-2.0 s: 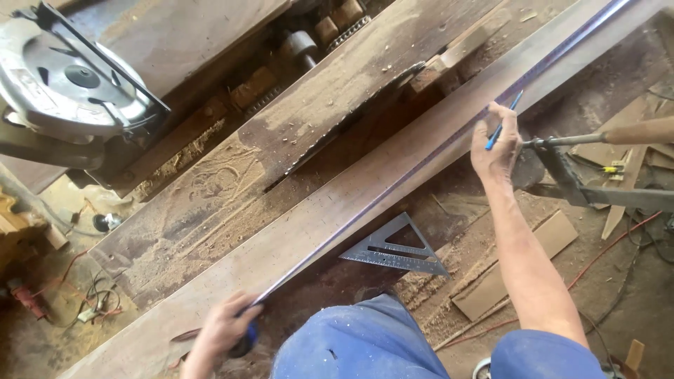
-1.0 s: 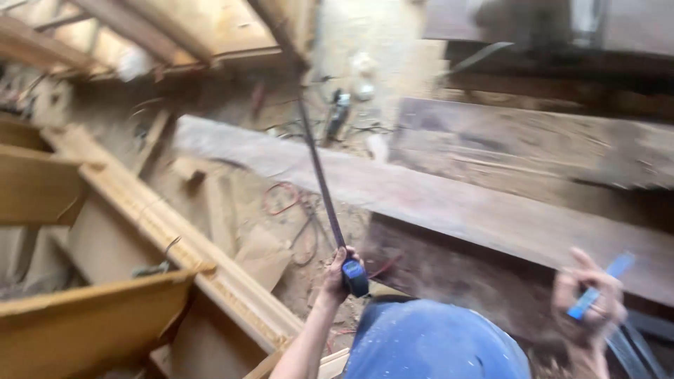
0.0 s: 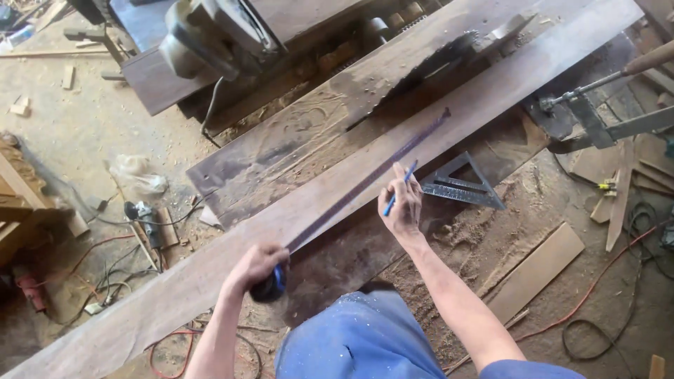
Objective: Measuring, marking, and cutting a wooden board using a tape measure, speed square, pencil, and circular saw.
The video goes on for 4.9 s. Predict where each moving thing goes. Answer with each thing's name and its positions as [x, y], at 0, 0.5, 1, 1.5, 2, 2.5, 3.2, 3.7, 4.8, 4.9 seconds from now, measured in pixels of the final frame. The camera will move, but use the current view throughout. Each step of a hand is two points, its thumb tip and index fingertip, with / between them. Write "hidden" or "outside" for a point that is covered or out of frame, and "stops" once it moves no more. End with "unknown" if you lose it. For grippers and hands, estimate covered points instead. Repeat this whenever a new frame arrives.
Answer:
blue and black tape measure: [269, 284] [274, 253] [272, 256] [153, 337] [165, 336] [173, 335] [173, 334] [175, 334] outside [135, 362]
blue pencil: [399, 188] [391, 173] [391, 179] [403, 170] [353, 178] [259, 234] [257, 236] [246, 227] [293, 201] [297, 203]
left hand: [290, 254]/[289, 266] [301, 229]/[298, 241] [293, 228]/[288, 239] [171, 295]/[157, 320] [172, 296]/[163, 314] [174, 299]/[167, 308] [175, 298]/[168, 308] [177, 297]/[171, 307] outside outside/[120, 364]
right hand: [384, 189]/[390, 189] [381, 174]/[385, 173] [384, 174]/[389, 172] [392, 172]/[394, 161] [340, 174]/[339, 166] [249, 243]/[241, 241] [247, 245]/[241, 244] [236, 233]/[227, 233] [288, 217]/[278, 206] [294, 218]/[281, 206]

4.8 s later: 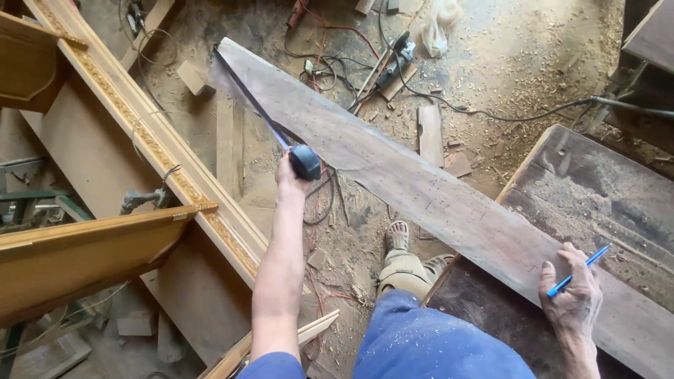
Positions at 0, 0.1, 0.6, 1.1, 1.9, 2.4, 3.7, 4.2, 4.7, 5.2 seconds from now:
blue and black tape measure: [305, 162] [330, 166] [540, 268] [556, 250] [466, 235] [389, 205] hidden outside [586, 338] [560, 306]
blue pencil: [579, 271] [576, 274] [584, 278] [586, 277] [593, 294] [588, 373] outside outside outside outside
left hand: [292, 150]/[299, 149] [308, 153]/[322, 154] [516, 235]/[522, 244] [526, 230]/[526, 235] [441, 215]/[449, 208] [395, 167]/[395, 171] unknown
right hand: [548, 266]/[560, 251] [548, 272]/[560, 254] [557, 272]/[561, 264] [558, 275]/[565, 257] [564, 287]/[577, 282] [574, 363]/[581, 356] outside outside outside outside

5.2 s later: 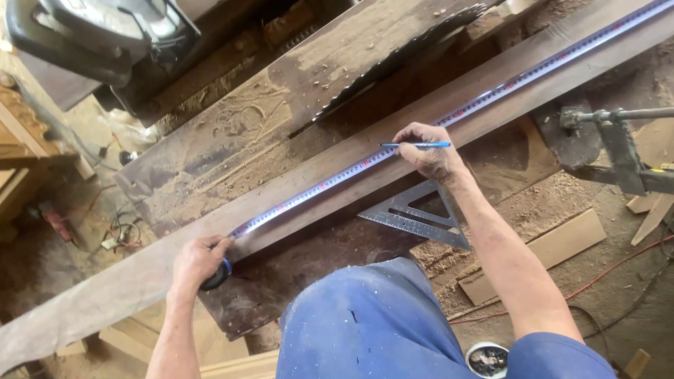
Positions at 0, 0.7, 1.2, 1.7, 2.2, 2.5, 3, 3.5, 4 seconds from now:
blue and black tape measure: [216, 273] [216, 273] [273, 278] [204, 198] [209, 169] stops
blue pencil: [418, 145] [403, 139] [521, 197] [461, 204] [424, 202] [396, 189] [422, 181] [391, 161] [383, 158]
metal speed square: [420, 216] [420, 216] [420, 216] [420, 216] [375, 221] [339, 200] [361, 172] [354, 173] [354, 173]
left hand: [231, 242]/[232, 248] [229, 241]/[231, 248] [301, 251]/[303, 253] [220, 174]/[203, 189] [344, 205]/[351, 173] [306, 182]/[308, 181] [333, 147]/[325, 154] [327, 150]/[318, 158] [327, 149]/[319, 157]
right hand: [402, 150]/[394, 144] [383, 144]/[378, 144] [518, 155]/[503, 150] [446, 207]/[446, 209] [398, 197]/[403, 202] [369, 187]/[373, 190] [409, 178]/[406, 164] [381, 152]/[375, 151] [373, 151]/[368, 147]

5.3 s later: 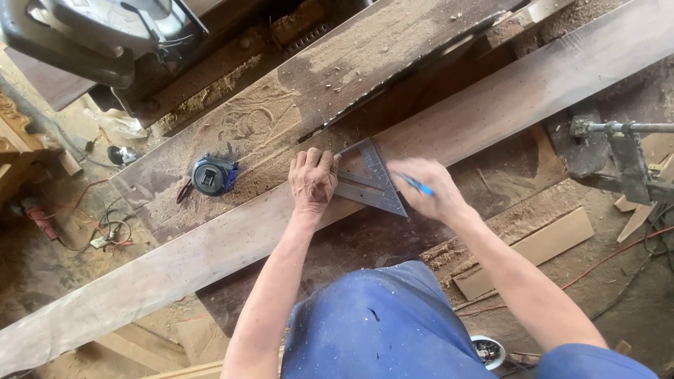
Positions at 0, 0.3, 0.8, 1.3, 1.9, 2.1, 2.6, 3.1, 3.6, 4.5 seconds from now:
blue pencil: [413, 182] [446, 201] [259, 211] [318, 177] [264, 272] [259, 274] [250, 268] [171, 283] [162, 288] [189, 303]
metal speed square: [365, 178] [343, 200] [162, 307] [140, 343] [171, 272] [139, 289] [146, 301] [142, 306] [136, 309] [138, 300]
left hand: [337, 155]/[328, 163] [310, 190]/[302, 183] [158, 306]/[168, 304] [105, 354]/[118, 357] [139, 253]/[136, 258] [113, 270]/[108, 275] [123, 275]/[122, 283] stops
right hand: [397, 175]/[384, 171] [426, 204]/[417, 197] [266, 252]/[250, 205] [337, 237]/[314, 193] [256, 306]/[250, 270] [242, 299]/[245, 271] [233, 288]/[238, 257] [157, 282]/[157, 267] [151, 288]/[147, 278] [179, 309]/[174, 302]

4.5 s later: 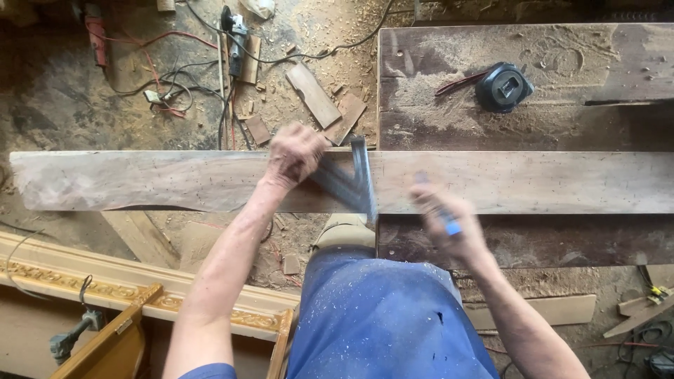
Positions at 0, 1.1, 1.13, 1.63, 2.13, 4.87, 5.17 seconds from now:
blue and black tape measure: [502, 87] [494, 87] [494, 85] [559, 144] [465, 218] [311, 186] [404, 152]
blue pencil: [438, 206] [605, 234] [610, 238] [639, 248] [640, 246] outside [579, 157]
metal speed square: [347, 177] [528, 221] [531, 229] [571, 236] [588, 237] stops
left hand: [324, 141]/[317, 147] [486, 117]/[521, 79] [484, 116]/[520, 78] [589, 158]/[567, 122] [473, 231]/[485, 202] [341, 169]/[336, 167] [442, 146]/[435, 147]
right hand: [418, 207]/[408, 197] [573, 222]/[578, 220] [573, 228]/[579, 226] [609, 231]/[622, 237] [600, 234]/[613, 235] outside [577, 138]/[574, 130]

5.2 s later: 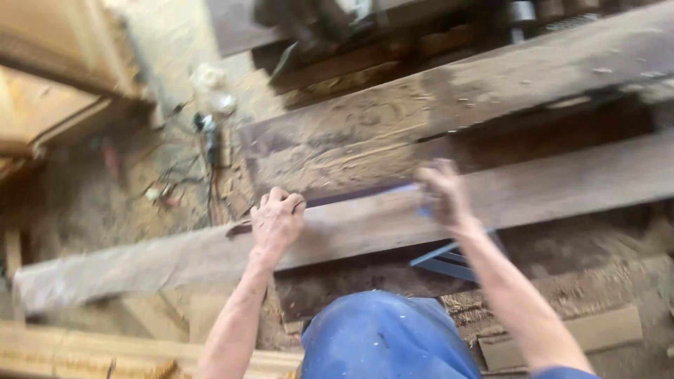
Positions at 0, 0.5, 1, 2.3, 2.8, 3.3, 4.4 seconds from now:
blue and black tape measure: [280, 216] [342, 145] [343, 144] [343, 144] [343, 144] [343, 144] hidden
blue pencil: [430, 189] [401, 148] [403, 137] [403, 137] [403, 137] [403, 137] hidden
silver handheld circular saw: [311, 16] [311, 16] [311, 16] outside [3, 350] outside [227, 337]
left hand: [303, 206]/[302, 206] [364, 142]/[358, 110] [269, 59]/[260, 54] outside outside outside [203, 361]/[209, 346]
right hand: [419, 174]/[425, 165] [395, 164]/[396, 143] [389, 188]/[393, 183] unknown

